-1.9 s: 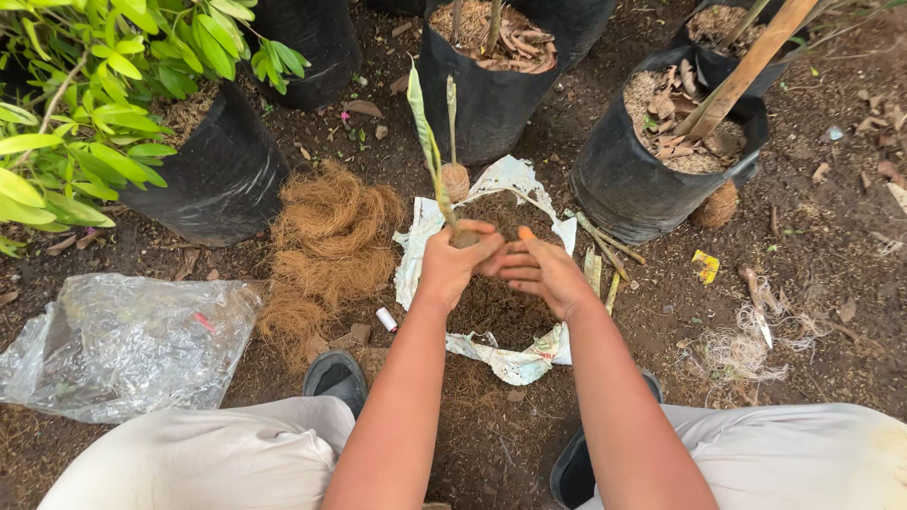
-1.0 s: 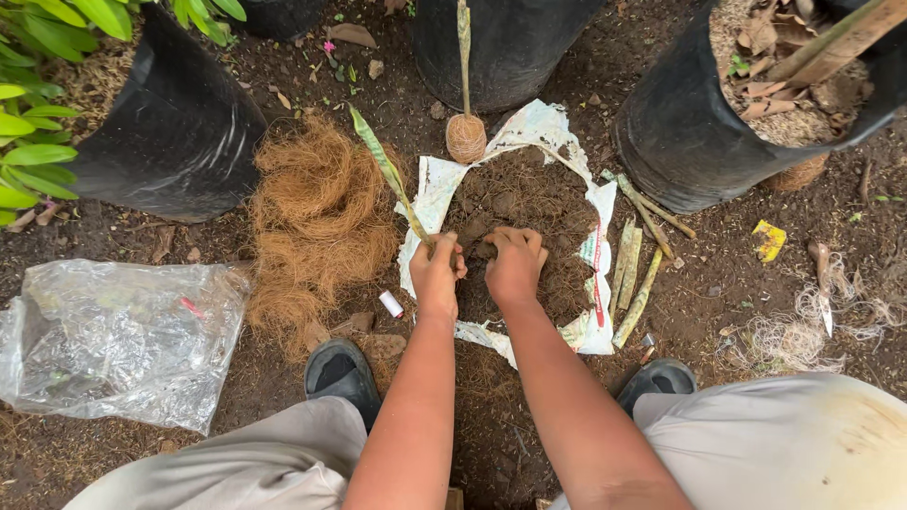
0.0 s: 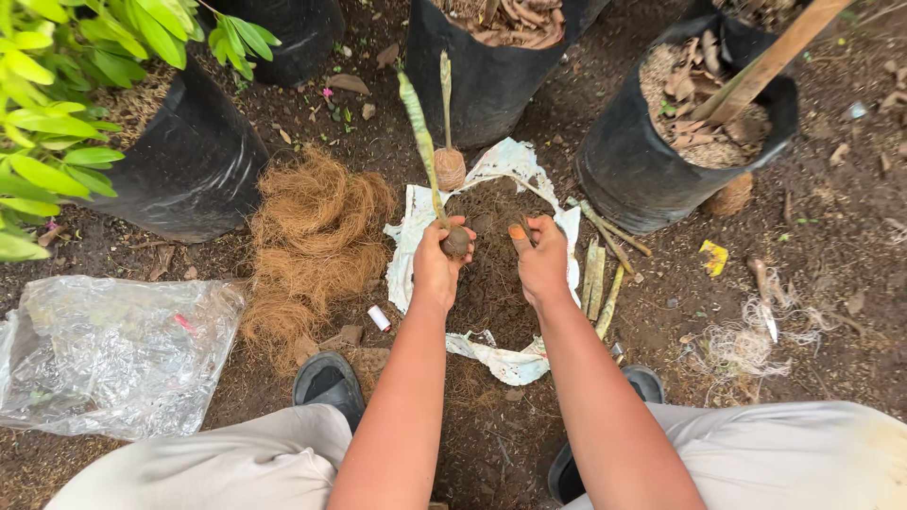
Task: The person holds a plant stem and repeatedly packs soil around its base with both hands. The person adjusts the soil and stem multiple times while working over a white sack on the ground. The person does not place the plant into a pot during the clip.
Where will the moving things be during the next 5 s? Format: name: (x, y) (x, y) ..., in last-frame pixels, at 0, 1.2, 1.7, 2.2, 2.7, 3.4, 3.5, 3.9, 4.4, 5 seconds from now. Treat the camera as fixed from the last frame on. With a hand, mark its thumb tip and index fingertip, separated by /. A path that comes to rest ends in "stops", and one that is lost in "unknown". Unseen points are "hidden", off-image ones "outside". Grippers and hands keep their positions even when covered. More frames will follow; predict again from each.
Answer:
snake plant cutting with soil ball: (432, 177) (508, 167) (518, 161) (543, 162) (551, 161) (530, 155) (534, 154) (540, 148) (496, 162) (453, 168)
left hand: (441, 227)/(461, 221) (483, 214)/(505, 213) (489, 213)/(511, 210) (519, 212)/(533, 215) (522, 223)/(524, 225) (505, 219)/(526, 224) (504, 217)/(526, 225) (527, 214)/(539, 222) (499, 197)/(529, 230) (455, 207)/(494, 217)
right hand: (512, 230)/(519, 225) (546, 241)/(549, 233) (545, 236)/(536, 231) (551, 219)/(552, 222) (534, 223)/(548, 231) (544, 229)/(535, 225) (541, 227)/(535, 225) (544, 225)/(533, 236) (526, 267)/(529, 245) (498, 240)/(501, 249)

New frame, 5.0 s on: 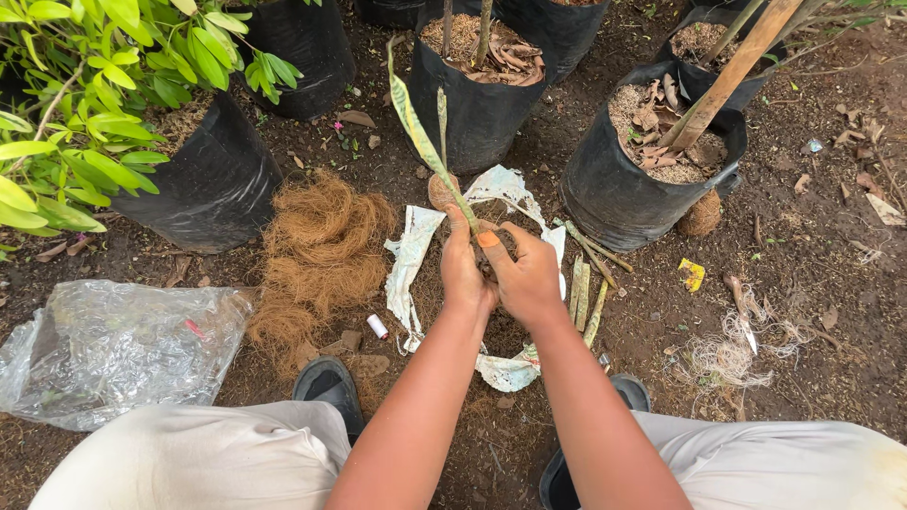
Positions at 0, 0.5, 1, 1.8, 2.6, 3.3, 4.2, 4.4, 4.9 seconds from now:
snake plant cutting with soil ball: (445, 177) (448, 172) (477, 174) (461, 166) (486, 163) (469, 161) (506, 160) stops
left hand: (447, 212)/(481, 223) (455, 207)/(494, 232) (462, 196)/(491, 226) (491, 217)/(497, 222) (508, 221)/(496, 224) (468, 206)/(482, 213) (499, 217)/(501, 215) (492, 216)/(506, 224) (496, 210)/(506, 219)
right hand: (483, 235)/(486, 247) (508, 233)/(498, 232) (502, 233)/(494, 250) (530, 218)/(516, 238) (557, 204)/(544, 217) (524, 233)/(531, 212) (513, 226)/(523, 240) (512, 225)/(522, 235) (522, 222)/(513, 232)

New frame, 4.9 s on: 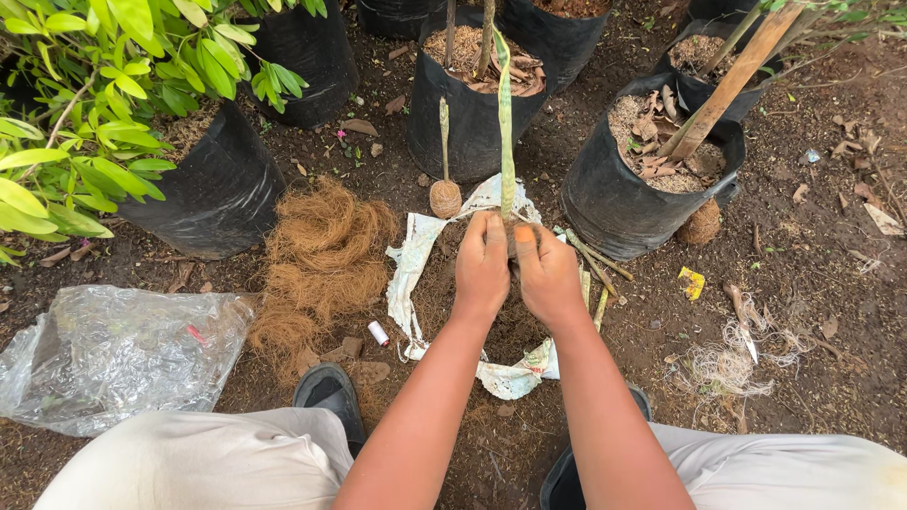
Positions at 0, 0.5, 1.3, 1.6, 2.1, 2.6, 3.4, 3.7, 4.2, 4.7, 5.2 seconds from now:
snake plant cutting with soil ball: (507, 167) (455, 171) (484, 169) (508, 167) (534, 170) (524, 178) (530, 168) (515, 173) (502, 186) (500, 185) (489, 184)
left hand: (495, 217)/(505, 225) (478, 218)/(494, 225) (498, 220)/(498, 222) (486, 227)/(513, 218) (503, 229)/(533, 207) (505, 236)/(530, 233) (499, 220)/(519, 207) (513, 225)/(518, 217) (521, 237)/(524, 231) (518, 236)/(524, 229) (508, 229)/(519, 222)
right hand: (520, 229)/(512, 238) (575, 225)/(554, 232) (527, 242)/(519, 249) (517, 232)/(496, 235) (536, 239)/(514, 234) (528, 247)/(513, 223) (519, 235)/(507, 226) (490, 251)/(504, 227) (487, 257)/(496, 235) (490, 250)/(500, 224) (519, 229)/(501, 233)

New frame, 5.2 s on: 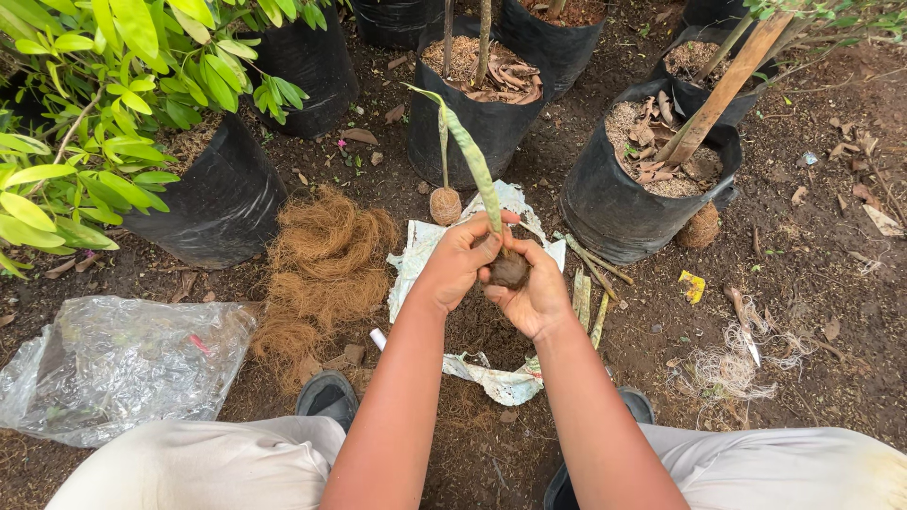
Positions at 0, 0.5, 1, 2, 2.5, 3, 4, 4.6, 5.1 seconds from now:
snake plant cutting with soil ball: (486, 190) (517, 196) (518, 185) (504, 181) (514, 183) (514, 190) (496, 225) (488, 229) (424, 220)
left hand: (505, 234)/(517, 226) (512, 251)/(533, 231) (509, 233)/(520, 225) (508, 242)/(509, 220) (518, 251)/(515, 218) (519, 254)/(521, 212) (522, 260)/(523, 248) (521, 272)/(525, 264) (445, 246)/(463, 247)
right hand: (516, 233)/(499, 238) (538, 240)/(520, 245) (534, 228)/(515, 218) (528, 232)/(513, 220) (528, 240)/(516, 223) (552, 224)/(525, 234) (533, 235)/(509, 241) (521, 254)/(510, 247) (522, 256)/(505, 262)

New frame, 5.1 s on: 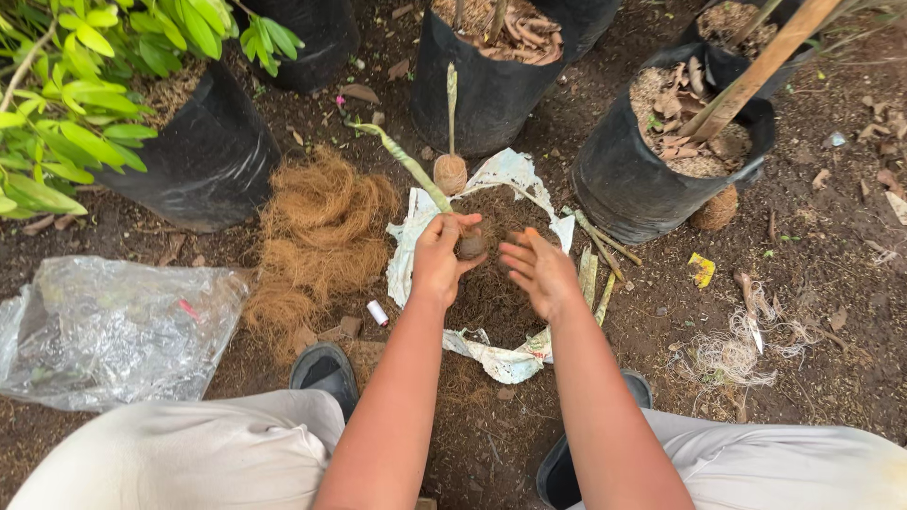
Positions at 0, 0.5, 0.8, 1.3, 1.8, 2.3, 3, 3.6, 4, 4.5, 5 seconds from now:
snake plant cutting with soil ball: (431, 188) (426, 222) (423, 227) (432, 224) (435, 209) (468, 183) (516, 155) (556, 155) (570, 162) (575, 165) (558, 153)
left hand: (453, 217)/(471, 220) (475, 259)/(471, 246) (473, 255)/(467, 247) (472, 246)/(465, 243) (467, 241)/(468, 238) (471, 236)/(488, 222) (483, 219)/(499, 202) (502, 210)/(519, 201) (507, 217)/(519, 213) (505, 218)/(522, 228) (497, 215)/(520, 223)
right hand: (533, 231)/(515, 237) (534, 264)/(533, 265) (510, 258)/(516, 251) (488, 255)/(503, 241) (487, 256)/(509, 252) (521, 263)/(516, 258) (542, 235)/(541, 237) (525, 230)/(525, 224) (520, 229)/(528, 239) (521, 226)/(533, 243) (534, 220)/(521, 227)

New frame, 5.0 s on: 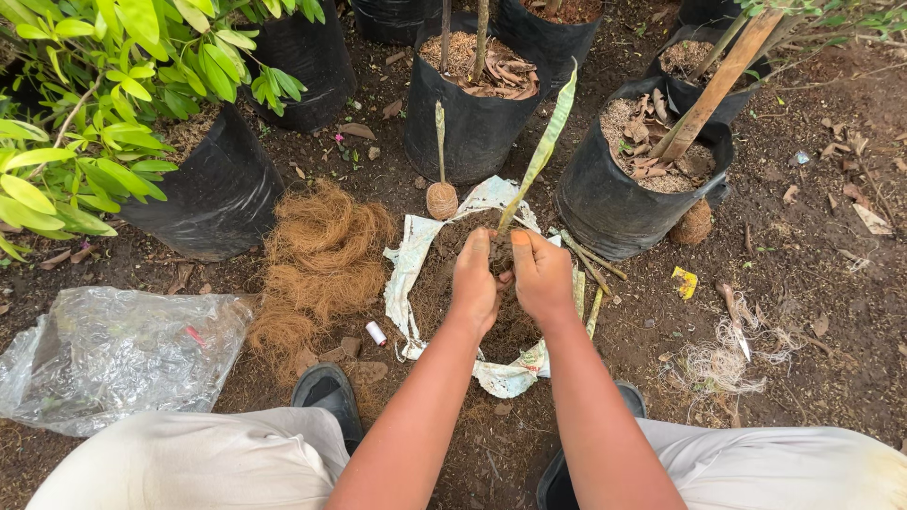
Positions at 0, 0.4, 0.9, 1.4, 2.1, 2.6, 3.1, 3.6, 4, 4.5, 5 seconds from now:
snake plant cutting with soil ball: (531, 174) (503, 169) (495, 171) (474, 165) (480, 162) (503, 173) (533, 180) (519, 175) (503, 163) (528, 172) (496, 166)
left hand: (480, 232)/(501, 239) (492, 221)/(492, 226) (502, 229)/(502, 222) (459, 204)/(496, 211) (451, 209)/(479, 219) (458, 220)/(484, 211) (480, 224)/(504, 224) (477, 221)/(500, 220) (474, 217)/(496, 221) (473, 216)/(503, 210) (471, 206)/(493, 215)
right hand: (513, 235)/(503, 242) (505, 234)/(509, 246) (528, 215)/(507, 216) (506, 230)/(491, 219) (488, 240)/(463, 242) (493, 239)/(493, 233) (507, 240)/(503, 231) (497, 245)/(494, 222) (492, 255)/(499, 217) (499, 255)/(501, 212) (511, 248)/(502, 203)

